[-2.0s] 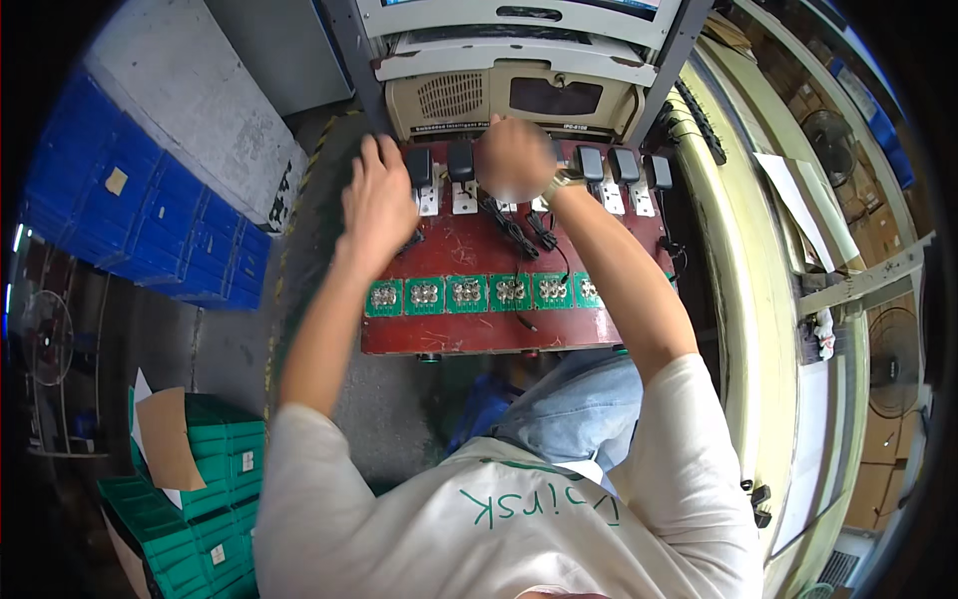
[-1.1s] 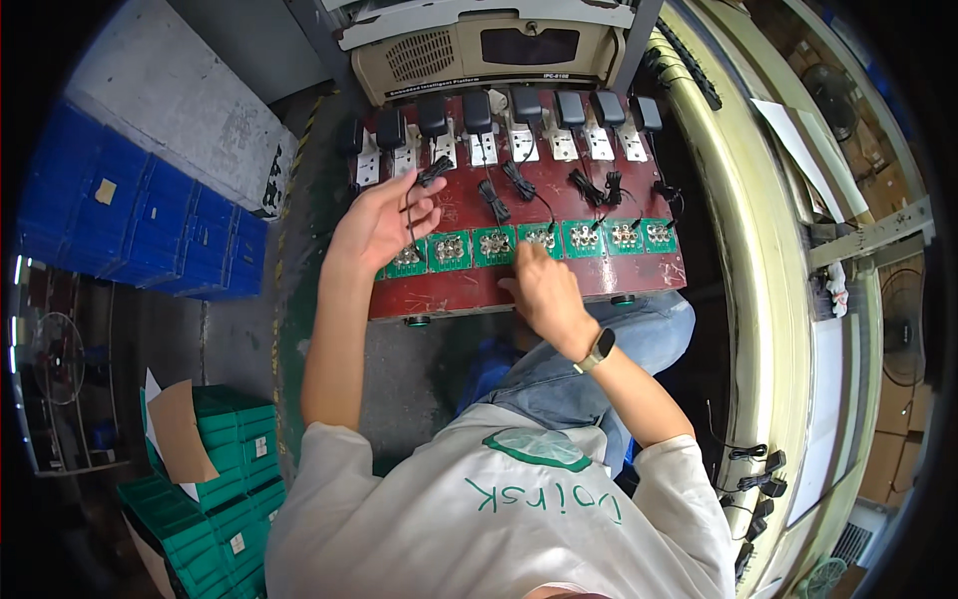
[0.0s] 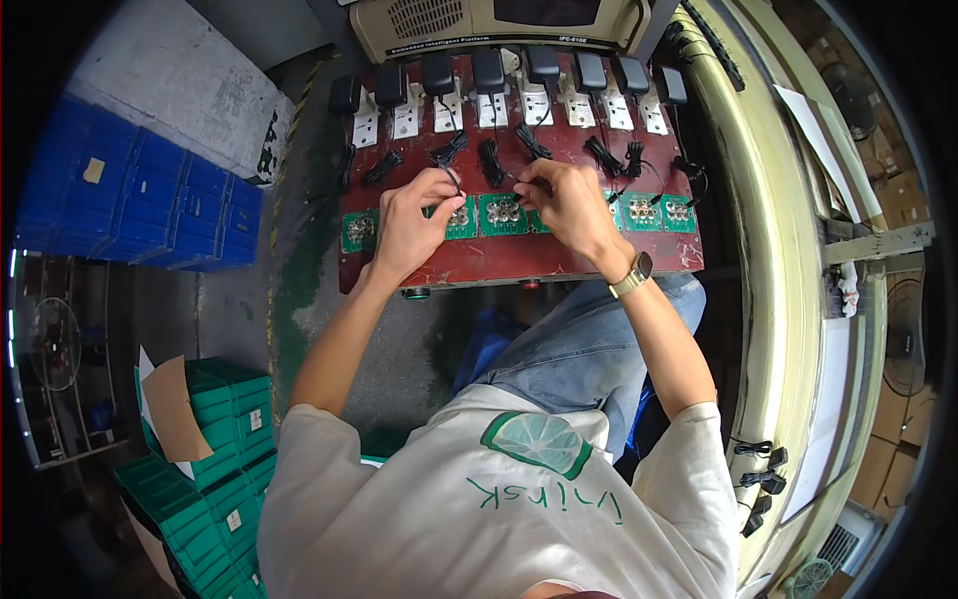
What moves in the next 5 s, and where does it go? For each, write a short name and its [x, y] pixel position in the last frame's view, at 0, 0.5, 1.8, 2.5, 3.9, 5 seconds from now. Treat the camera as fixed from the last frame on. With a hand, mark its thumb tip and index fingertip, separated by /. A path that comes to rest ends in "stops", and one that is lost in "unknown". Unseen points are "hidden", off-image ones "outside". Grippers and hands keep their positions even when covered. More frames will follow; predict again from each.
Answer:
left hand: [456, 205]/[453, 189] [448, 210]/[452, 202] [361, 211]/[370, 196] [358, 217]/[355, 209] [410, 294]/[400, 310] [623, 209]/[625, 198]
right hand: [532, 190]/[528, 190] [516, 202]/[514, 190] [378, 174]/[387, 184] [424, 200]/[424, 191] [576, 302]/[582, 288] [673, 233]/[682, 229]

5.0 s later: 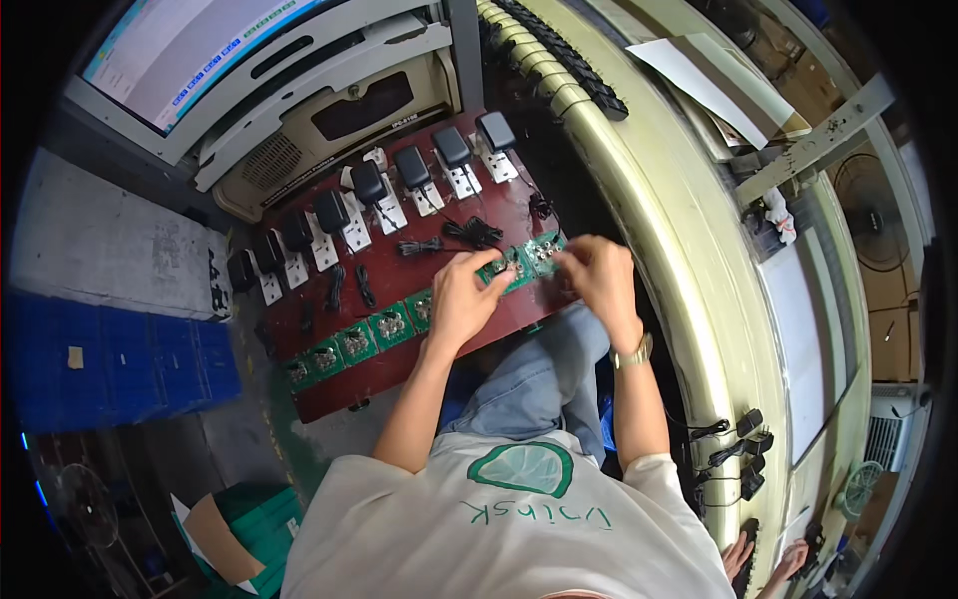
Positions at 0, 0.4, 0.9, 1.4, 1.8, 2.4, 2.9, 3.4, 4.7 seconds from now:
black power adapter with cable: [368, 183] [368, 183] [359, 179] [352, 177] [401, 66] hidden hidden hidden hidden
black power adapter with cable: [412, 166] [412, 166] [412, 166] [426, 119] [444, 67] [755, 407] hidden hidden hidden
black power adapter with cable: [451, 147] [451, 147] [451, 147] [444, 121] [717, 220] [759, 433] hidden hidden hidden
black power adapter with cable: [495, 132] [495, 132] [495, 132] [482, 110] [731, 227] [765, 449] hidden hidden hidden
black power adapter with cable: hidden hidden hidden hidden hidden hidden hidden [618, 125] [399, 460]
black power adapter with cable: hidden hidden hidden hidden hidden hidden hidden [625, 144] [446, 472]
black power adapter with cable: hidden hidden hidden hidden hidden hidden hidden [635, 161] [586, 508]
black power adapter with cable: hidden hidden hidden hidden hidden hidden hidden [635, 177] [609, 481]
left hand: [494, 274]/[494, 262] [525, 261]/[519, 250] [444, 188]/[420, 188] [419, 154]/[387, 170] [453, 78]/[414, 81] [747, 417]/[739, 389] [745, 226]/[745, 215] [626, 128]/[610, 111] [423, 493]/[440, 442]
right hand: [553, 272]/[563, 262] [554, 246]/[560, 244] [506, 168]/[534, 162] [429, 131]/[468, 127] [692, 219]/[707, 239] [743, 427]/[755, 442] [756, 395]/[769, 381] [707, 258]/[686, 269] [615, 513]/[594, 491]

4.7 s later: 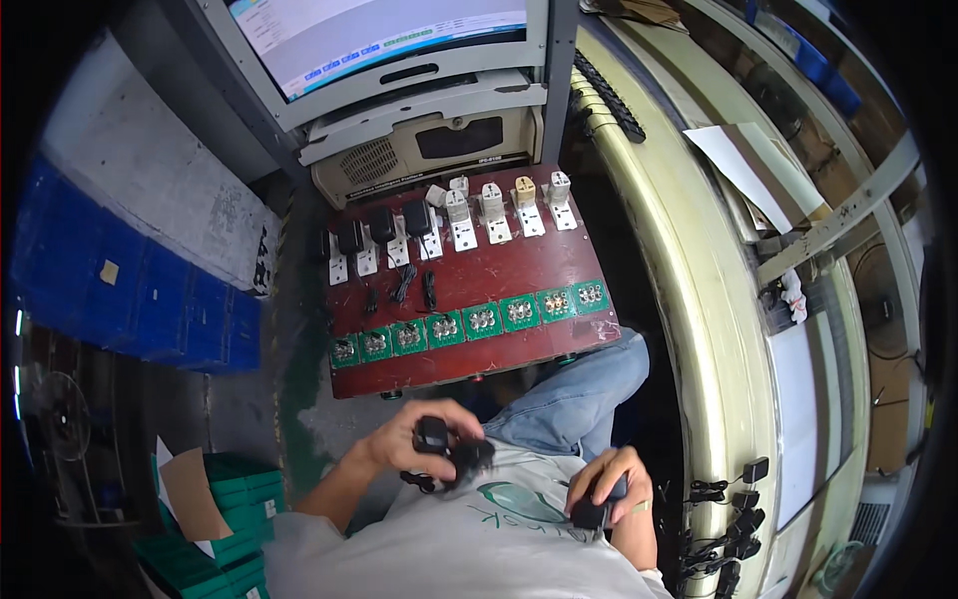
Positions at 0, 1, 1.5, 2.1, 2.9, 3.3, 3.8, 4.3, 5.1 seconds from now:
black power adapter with cable: [431, 436] [434, 297] [462, 182] [433, 184] [445, 190] [447, 194] stops
black power adapter with cable: [469, 457] [474, 294] [474, 200] [489, 196] stops
black power adapter with cable: [588, 509] [548, 272] [525, 188] stops
black power adapter with cable: [612, 487] [630, 315] [628, 249] [600, 200] [560, 183] stops
left hand: [445, 471]/[472, 425] [469, 298]/[460, 273] [477, 190]/[461, 181] [444, 179]/[438, 175] [448, 211]/[430, 188] [455, 210]/[432, 194] [559, 249]/[529, 232] [540, 289]/[546, 292] [556, 285]/[555, 280]
right hand: [613, 518]/[598, 492] [521, 184]/[530, 167] [610, 258]/[619, 239] [591, 220]/[595, 193] [563, 204]/[567, 178] [581, 252]/[587, 242] [605, 244]/[602, 248] [603, 283]/[605, 297] [609, 280]/[609, 284]

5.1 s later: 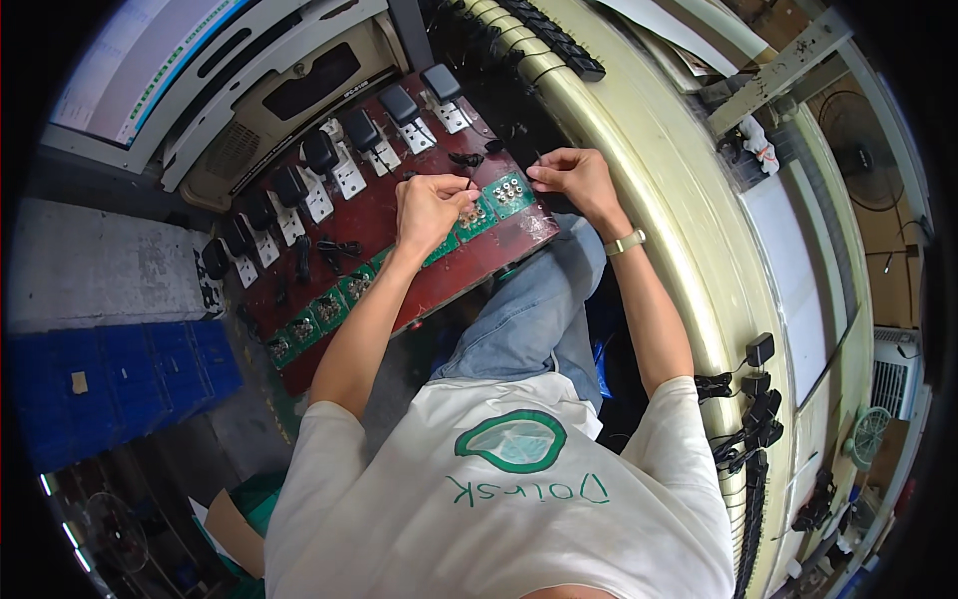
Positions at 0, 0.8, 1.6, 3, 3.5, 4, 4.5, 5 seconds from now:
left hand: [470, 197]/[469, 191] [475, 203]/[473, 193] [348, 237]/[333, 213] [398, 288]/[372, 261] [451, 355]/[452, 347] [491, 325]/[486, 324] [508, 294]/[507, 304] [337, 309]/[332, 306]
right hand: [532, 173]/[536, 177] [514, 185]/[515, 176] [409, 248]/[397, 244] [406, 267]/[414, 282] [410, 234]/[415, 231] [414, 249]/[405, 242] [490, 318]/[492, 314] [376, 273]/[376, 267]

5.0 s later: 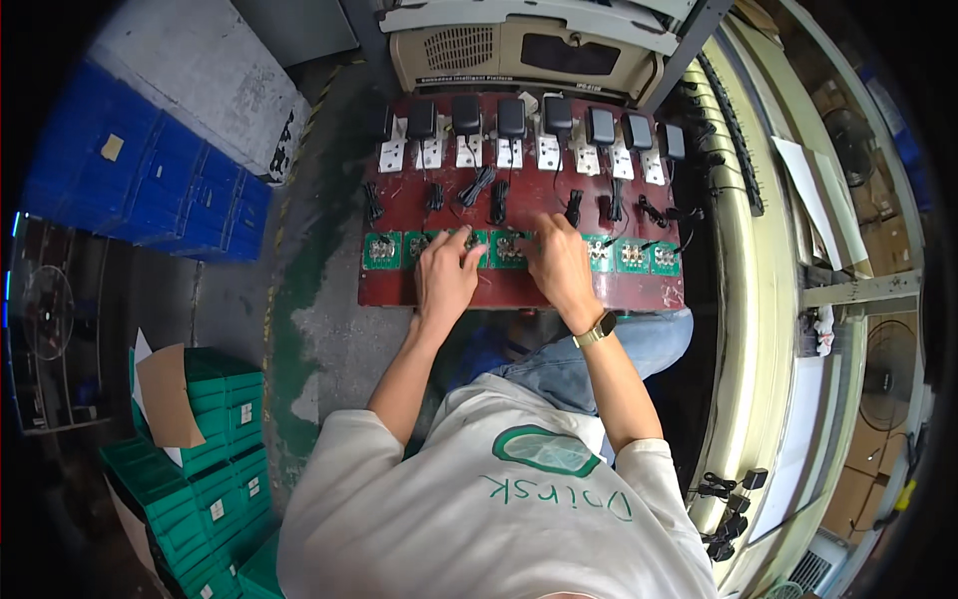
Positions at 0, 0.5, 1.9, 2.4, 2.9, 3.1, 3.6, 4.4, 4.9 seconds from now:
black power adapter with cable: [377, 123] [377, 123] hidden [395, 85] [733, 217] [778, 328] hidden hidden hidden
black power adapter with cable: [421, 118] [421, 118] [420, 126] [424, 81] [766, 263] [785, 347] hidden hidden hidden
black power adapter with cable: [465, 114] [465, 114] [457, 121] [442, 102] [770, 294] [775, 391] hidden hidden hidden
black power adapter with cable: hidden hidden hidden hidden hidden hidden hidden [737, 180] [761, 327]
black power adapter with cable: hidden hidden hidden hidden hidden hidden hidden [735, 197] [744, 346]
black power adapter with cable: hidden hidden hidden hidden hidden hidden hidden [734, 213] [750, 370]
black power adapter with cable: hidden hidden hidden hidden hidden hidden hidden [734, 229] [759, 385]
left hand: [468, 253]/[465, 247] [448, 242]/[439, 243] [423, 155]/[428, 105] [410, 113]/[417, 72] [727, 260]/[761, 230] [768, 358]/[781, 339] [764, 422]/[774, 410] [740, 184]/[732, 170] [750, 354]/[758, 330]
right hand: [524, 246]/[525, 241] [529, 189]/[539, 186] [479, 135]/[444, 125] [451, 96]/[439, 94] [767, 311]/[780, 281] [769, 398]/[776, 383] [763, 438]/[786, 431] [761, 419]/[773, 417] [758, 373]/[772, 396]

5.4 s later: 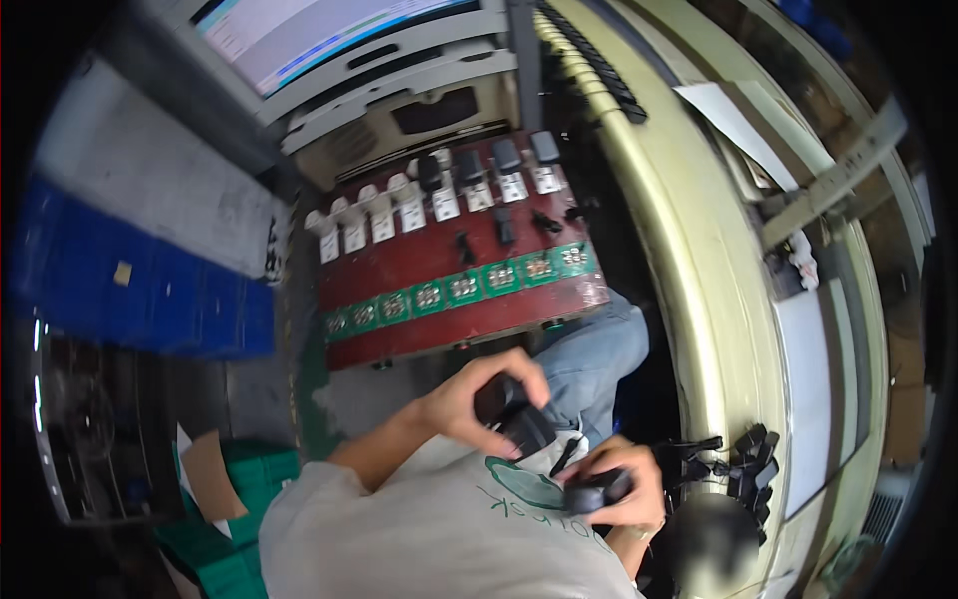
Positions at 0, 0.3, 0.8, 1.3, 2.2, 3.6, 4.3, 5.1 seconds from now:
black power adapter with cable: [498, 398] [397, 462] [286, 246] [276, 269] [261, 307] [314, 222] stops
black power adapter with cable: [527, 430] [435, 505] [308, 247] [333, 195] [334, 214] stops
black power adapter with cable: [584, 497] [549, 518] [531, 499] [508, 456] [370, 191] [376, 190] [365, 199] [365, 199]
black power adapter with cable: [611, 484] [572, 482] [547, 482] [534, 448] [373, 163] [380, 158] [386, 161] [411, 163]
left hand: [511, 461]/[535, 407] [410, 511]/[433, 479] [313, 250]/[304, 232] [338, 200]/[326, 190] [255, 296]/[266, 290] [303, 216]/[310, 209] [370, 256]/[355, 241] [418, 260]/[416, 241]
right hand: [594, 514]/[619, 461] [568, 524]/[551, 490] [547, 514]/[532, 486] [519, 470]/[514, 437] [373, 177]/[377, 165] [370, 178]/[381, 160] [377, 172]/[392, 156] [421, 168]/[425, 151]

